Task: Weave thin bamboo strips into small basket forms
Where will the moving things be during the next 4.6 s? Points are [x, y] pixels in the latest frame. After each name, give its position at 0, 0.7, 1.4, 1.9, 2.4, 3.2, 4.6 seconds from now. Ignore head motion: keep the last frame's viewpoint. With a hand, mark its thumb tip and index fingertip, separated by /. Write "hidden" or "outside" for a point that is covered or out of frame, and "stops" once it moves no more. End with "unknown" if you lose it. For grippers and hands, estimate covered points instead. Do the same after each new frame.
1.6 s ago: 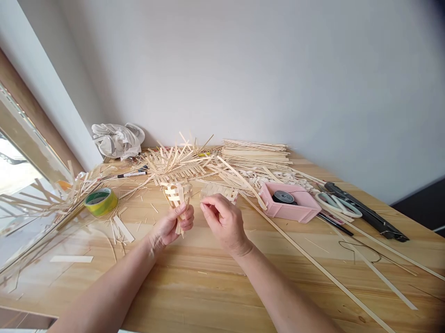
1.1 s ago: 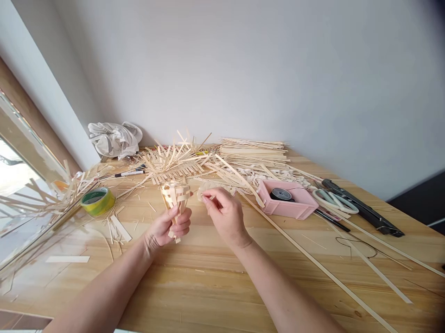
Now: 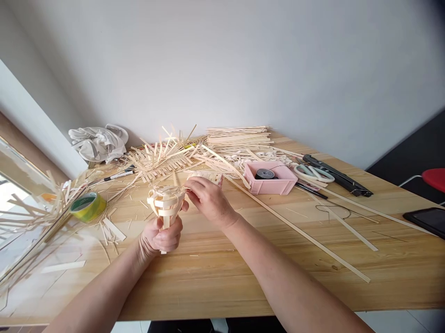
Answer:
left hand: [158, 220]/[182, 210] [162, 218]/[183, 208] [170, 220]/[190, 211] [163, 227]/[188, 216] [161, 208]/[172, 214] [152, 212]/[175, 204] [155, 221]/[178, 215]
right hand: [186, 189]/[182, 191] [197, 184]/[189, 188] [204, 182]/[197, 186] [209, 177]/[204, 183] [186, 188]/[182, 190] [188, 187]/[174, 175] [194, 185]/[196, 190]

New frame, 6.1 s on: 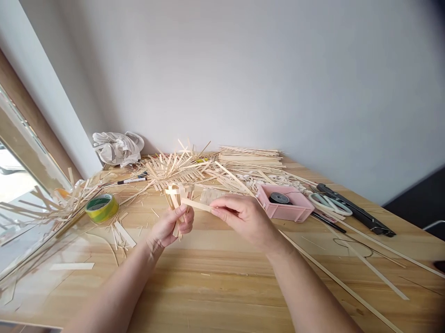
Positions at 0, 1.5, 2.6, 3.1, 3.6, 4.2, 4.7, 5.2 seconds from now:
small woven bamboo basket form with loose strip ends: [179, 197] [196, 207] [182, 200] [184, 201] [173, 193] [161, 191] [167, 189] [171, 194]
left hand: [187, 205]/[187, 213] [210, 220]/[204, 221] unknown
right hand: [213, 208]/[209, 214] [207, 212]/[218, 206] [181, 208]/[185, 220] [188, 221]/[188, 228] [182, 224]/[184, 202] [171, 208]/[173, 198] [175, 205]/[167, 204] [176, 215]/[178, 224]

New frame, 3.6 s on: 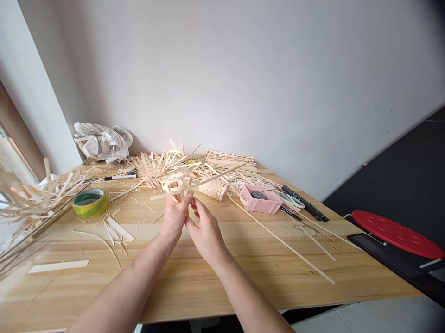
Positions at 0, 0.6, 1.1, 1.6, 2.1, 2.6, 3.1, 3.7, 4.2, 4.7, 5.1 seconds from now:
small woven bamboo basket form with loose strip ends: [177, 187] [166, 185] [174, 182] [177, 188] [177, 189] [185, 192] [184, 193] [185, 192] [185, 192] [184, 194] [193, 195]
right hand: [186, 216]/[187, 196] [175, 201]/[175, 192] [180, 198]/[172, 198] [182, 206]/[183, 215] [200, 199]/[203, 207] [195, 194]/[195, 198] [194, 203]/[192, 209] [194, 201]/[190, 210] [192, 204]/[182, 201] [196, 207]/[188, 201] [220, 189]/[209, 188]

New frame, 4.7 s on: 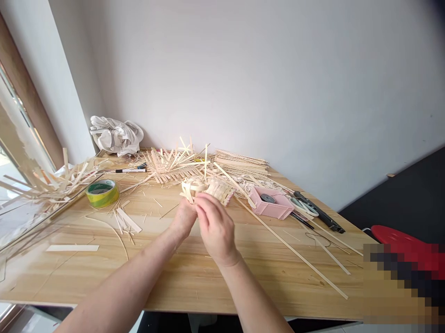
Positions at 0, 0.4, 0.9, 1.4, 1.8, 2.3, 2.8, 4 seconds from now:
small woven bamboo basket form with loose strip ends: [194, 190] [202, 192] [204, 194] [197, 186] [199, 188] [201, 191] [194, 185] [203, 184]
right hand: [206, 204]/[198, 197] [230, 188]/[219, 186] [220, 197]/[215, 193] [205, 203]/[196, 197] [196, 201]/[189, 206] [189, 210]/[180, 220] [196, 215]/[196, 215] [200, 195]/[200, 186]

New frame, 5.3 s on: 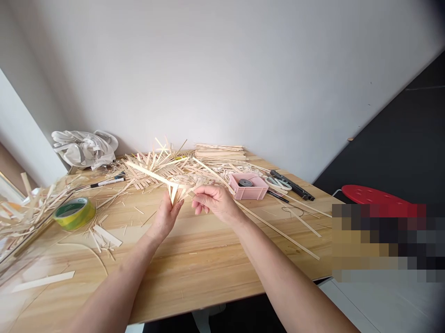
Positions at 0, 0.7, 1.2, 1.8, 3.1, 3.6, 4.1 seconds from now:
small woven bamboo basket form with loose strip ends: [178, 188] [174, 190] [176, 192] [177, 192] [185, 192] [189, 193] [165, 185]
right hand: [191, 194]/[192, 203] [192, 197]/[192, 206] [185, 197]/[183, 199] [187, 197]/[184, 196] [188, 195]/[190, 203] [186, 196]/[189, 202] [187, 210]/[185, 207]

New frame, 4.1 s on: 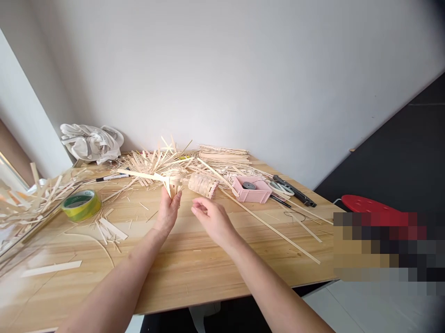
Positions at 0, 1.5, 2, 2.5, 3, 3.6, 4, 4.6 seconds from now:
small woven bamboo basket form with loose strip ends: [172, 181] [170, 181] [171, 184] [182, 188] [193, 193] [196, 194] [196, 196] [190, 188]
left hand: [181, 191]/[178, 190] [185, 189]/[179, 188] [184, 191]/[186, 199] [189, 199]/[188, 207] [199, 206]/[197, 207] [200, 206]/[196, 213] [198, 208]/[196, 215] [189, 199]/[188, 198]
right hand: [194, 207]/[192, 204] [174, 196]/[166, 196] [172, 202]/[165, 200] [198, 192]/[191, 188] [201, 203]/[202, 210] [207, 214]/[206, 223] [214, 218]/[208, 231] [205, 214]/[198, 216]

